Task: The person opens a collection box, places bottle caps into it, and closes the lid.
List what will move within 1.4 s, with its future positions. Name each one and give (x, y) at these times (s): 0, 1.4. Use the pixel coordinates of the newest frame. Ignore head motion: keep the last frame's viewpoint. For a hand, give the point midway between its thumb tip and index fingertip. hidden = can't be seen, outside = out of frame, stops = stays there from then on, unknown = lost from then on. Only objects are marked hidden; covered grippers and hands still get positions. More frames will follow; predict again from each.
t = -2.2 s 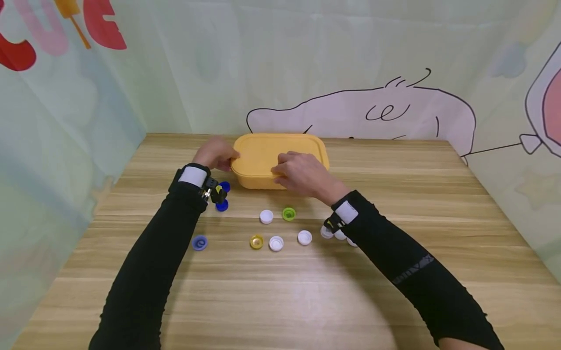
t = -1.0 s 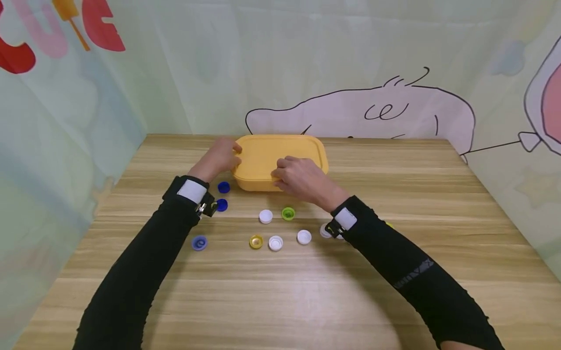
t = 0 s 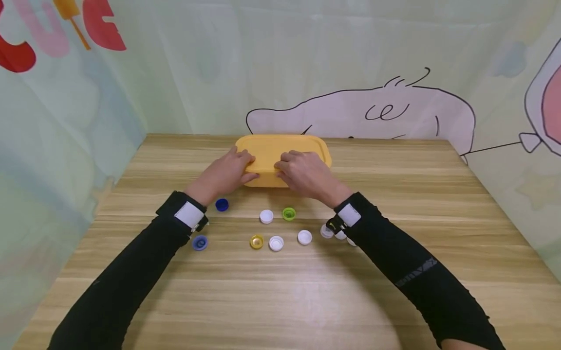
orange plastic lid: (283, 155) (281, 140)
left hand: (263, 169) (246, 152)
right hand: (283, 172) (322, 142)

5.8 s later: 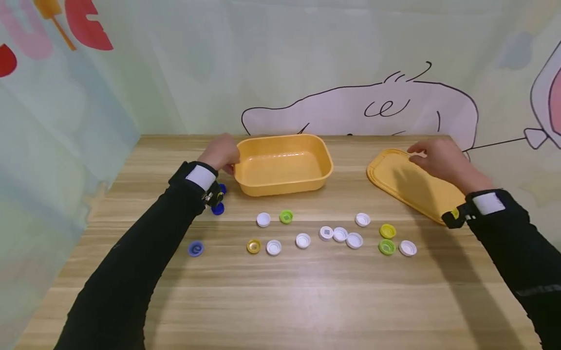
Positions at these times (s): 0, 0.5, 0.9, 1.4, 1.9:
right hand: (414, 157) (355, 200) (357, 218) stops

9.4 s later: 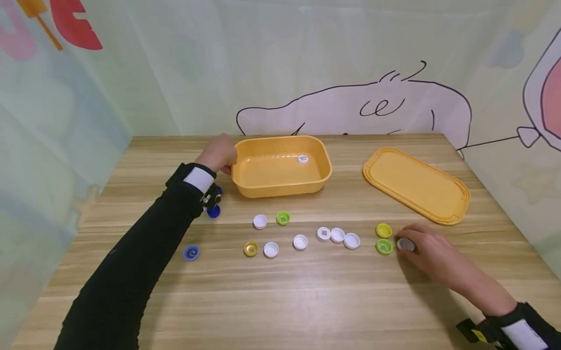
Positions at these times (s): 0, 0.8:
white bottle cap: (406, 244) (416, 204)
right hand: (402, 245) (413, 211)

